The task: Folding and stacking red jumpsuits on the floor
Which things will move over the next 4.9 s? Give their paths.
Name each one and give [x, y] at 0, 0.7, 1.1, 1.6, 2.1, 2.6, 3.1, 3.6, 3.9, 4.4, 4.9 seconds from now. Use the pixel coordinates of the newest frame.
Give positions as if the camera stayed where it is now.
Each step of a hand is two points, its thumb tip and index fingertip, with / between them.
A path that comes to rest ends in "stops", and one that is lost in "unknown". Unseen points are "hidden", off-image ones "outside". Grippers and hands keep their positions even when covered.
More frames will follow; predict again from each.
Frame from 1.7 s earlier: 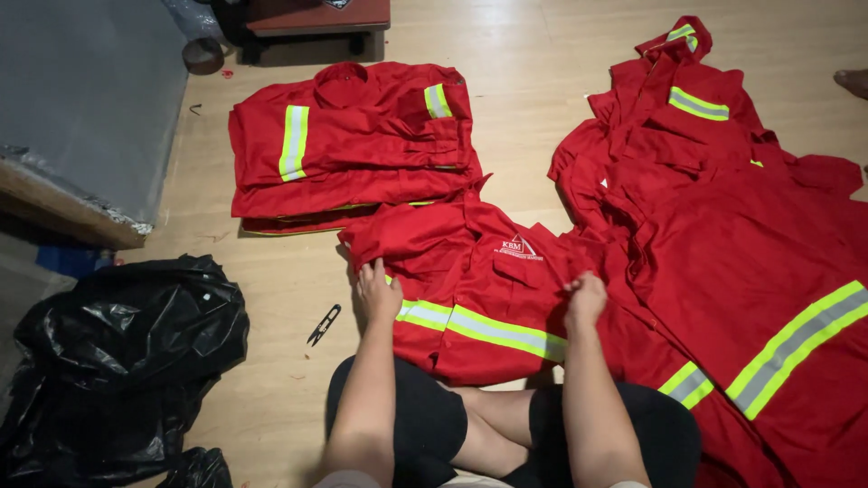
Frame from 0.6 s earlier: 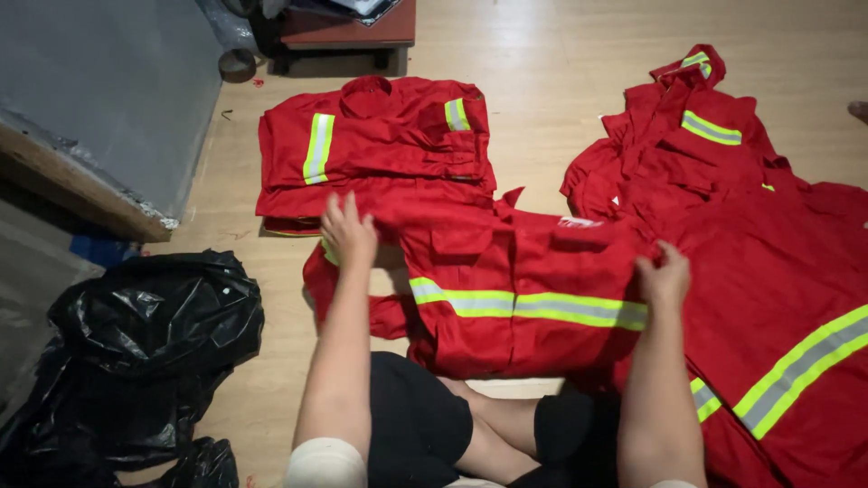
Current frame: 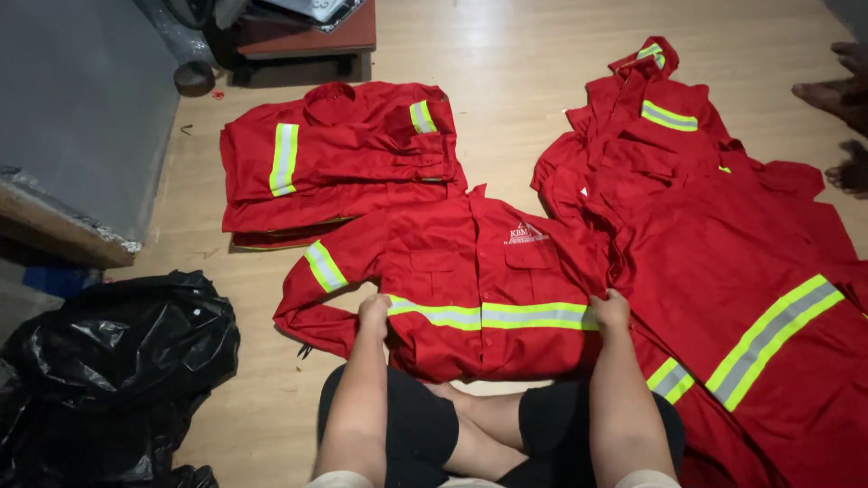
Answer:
red work garment with reflective stripes and white logo: [477, 287] [477, 286] [476, 288] [476, 289] [470, 293] [465, 296] [451, 238] [446, 293] [451, 294] [448, 299] [436, 215]
left hand: [394, 303]/[391, 297] [392, 280]/[391, 284] [395, 285]/[387, 288] [375, 275]/[373, 283] [363, 283]/[351, 301] [352, 287]/[341, 290] [280, 201]/[283, 202] [278, 244]/[239, 225] [275, 251]/[221, 235] [313, 293]/[316, 278] [261, 201]/[257, 187]
right hand: [585, 297]/[595, 294] [579, 294]/[594, 289] [576, 294]/[591, 292] [585, 282]/[596, 284] [580, 270]/[595, 291] [595, 278]/[611, 277] [615, 204]/[620, 200] [607, 219]/[610, 223] [624, 234]/[632, 229] [591, 271]/[587, 260] [608, 166]/[616, 170]

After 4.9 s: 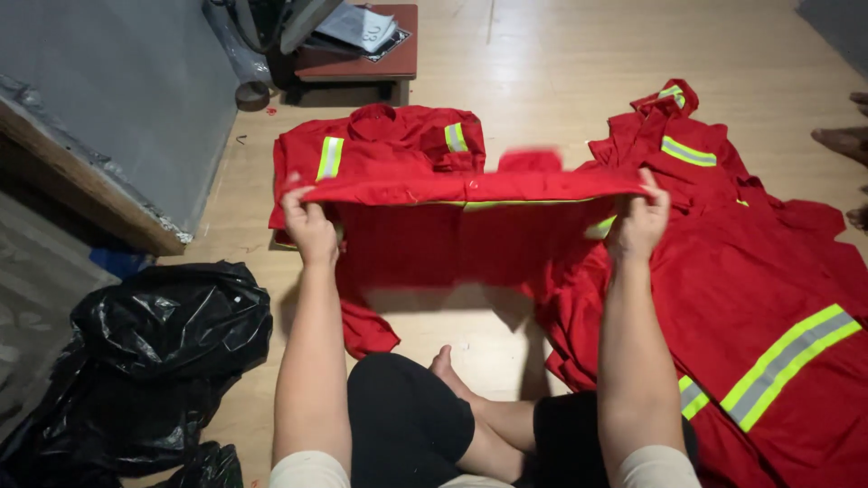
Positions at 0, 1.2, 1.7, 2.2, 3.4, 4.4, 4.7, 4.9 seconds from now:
red work garment with reflective stripes and white logo: [468, 224] [453, 292] [451, 290] [459, 268] [460, 308] [457, 252] [458, 241] [450, 276]
left hand: [312, 201]/[310, 187] [342, 334]/[339, 339] [353, 361]/[343, 364] [301, 262]/[299, 260] [323, 310]/[323, 296] [286, 210]/[299, 203] [286, 272]/[296, 272] [333, 338]/[340, 335]
right hand: [631, 189]/[639, 192] [568, 320]/[578, 320] [568, 283]/[573, 282] [629, 226]/[630, 224] [614, 300]/[613, 286] [636, 187]/[648, 187] [622, 252]/[643, 254] [575, 319]/[579, 312]

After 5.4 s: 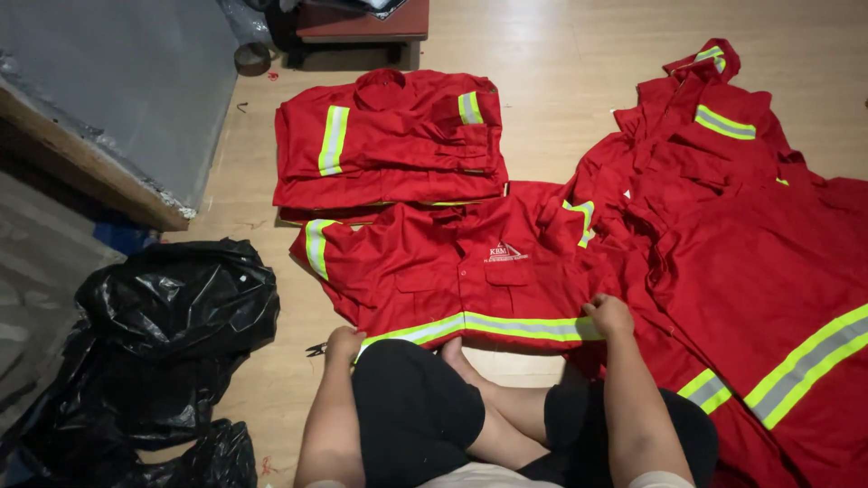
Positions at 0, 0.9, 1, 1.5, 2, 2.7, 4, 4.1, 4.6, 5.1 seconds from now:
red work garment with reflective stripes and white logo: [461, 271] [478, 292] [472, 288] [461, 209] [455, 278] [462, 278] [454, 275] [454, 271] [446, 274] [452, 282]
left hand: [369, 330]/[360, 330] [290, 267]/[298, 255] [312, 250]/[307, 244] [300, 267]/[310, 265] [344, 344]/[352, 339] [347, 346]/[350, 351] [355, 230]/[345, 237] [355, 225]/[343, 231] [363, 242]/[345, 245] [335, 248]/[328, 253]
right hand: [583, 304]/[589, 303] [693, 250]/[689, 243] [644, 234]/[651, 222] [641, 235]/[654, 233] [590, 316]/[578, 314] [577, 336]/[572, 320] [509, 217]/[510, 213] [517, 209]/[518, 206] [425, 217]/[439, 219] [431, 216]/[431, 211]

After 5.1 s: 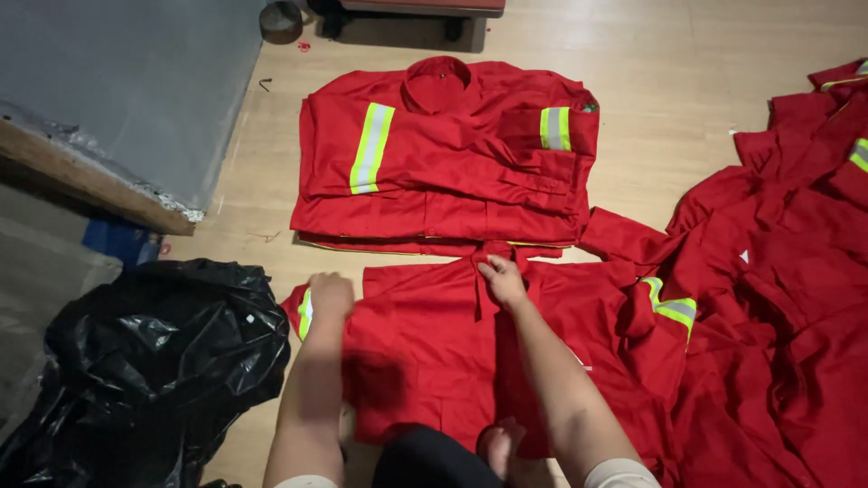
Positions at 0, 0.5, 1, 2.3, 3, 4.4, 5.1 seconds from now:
left hand: [355, 291]/[347, 294] [387, 316]/[380, 312] [410, 313]/[403, 299] [448, 268]/[446, 268] [530, 253]/[517, 263] [514, 271]/[507, 282] [476, 248]/[457, 242]
right hand: [476, 263]/[477, 256] [492, 260]/[493, 256] [489, 269]/[487, 259] [609, 288]/[620, 275] [618, 295]/[615, 294] [521, 295]/[522, 302] [528, 261]/[536, 258]

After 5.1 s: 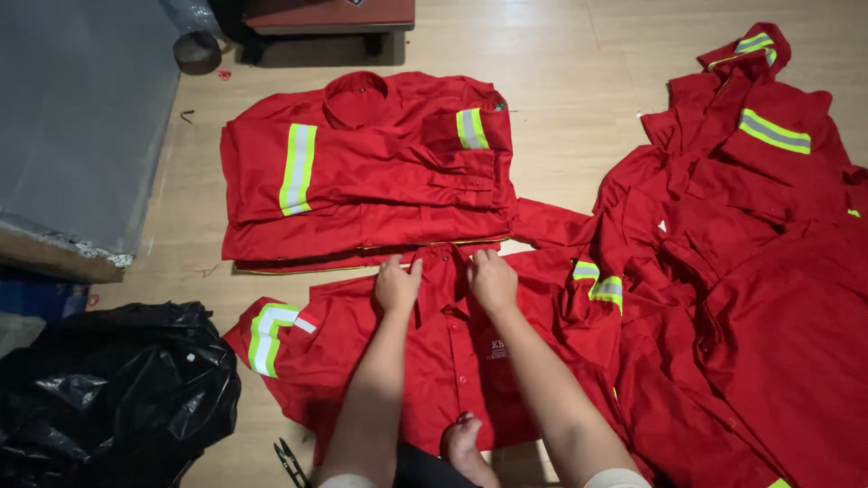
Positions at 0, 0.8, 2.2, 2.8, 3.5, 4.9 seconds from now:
left hand: [420, 261]/[401, 258] [415, 261]/[411, 248] [569, 360]/[578, 294] [573, 300]/[572, 280] [596, 304]/[587, 272] [377, 328]/[346, 325]
right hand: [470, 267]/[477, 263] [528, 250]/[528, 243] [804, 348]/[845, 347] [721, 297]/[754, 291] outside [524, 367]/[533, 337]

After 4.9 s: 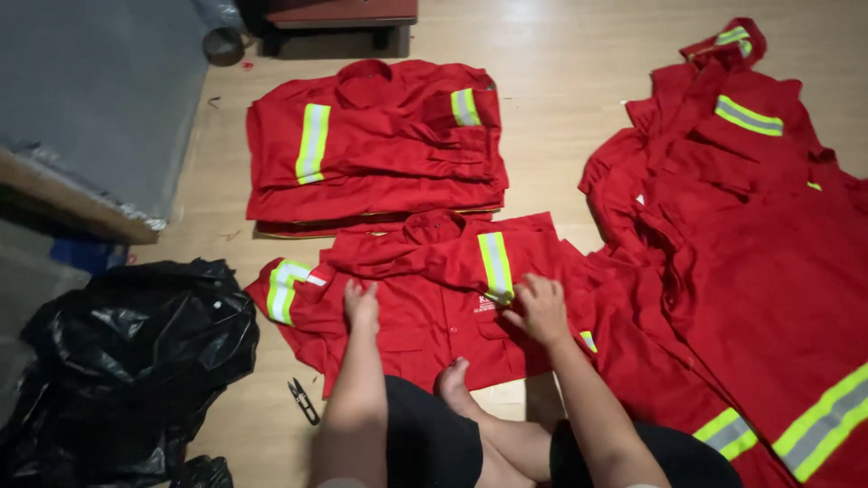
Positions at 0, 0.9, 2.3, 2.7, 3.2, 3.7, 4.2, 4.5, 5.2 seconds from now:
left hand: [377, 280]/[349, 278] [357, 254]/[343, 250] [341, 284]/[341, 285] [332, 289]/[331, 291] [337, 299]/[343, 301] [355, 302]/[353, 315] [359, 309]/[351, 301] [360, 308]/[342, 301] [272, 316]/[262, 326]
right hand: [506, 313]/[514, 285] [574, 297]/[567, 291] [546, 301]/[547, 300] [556, 297]/[559, 288] [560, 309]/[554, 312] [497, 306]/[502, 279] [485, 296]/[486, 278] [507, 285]/[533, 248] [482, 306]/[500, 281]

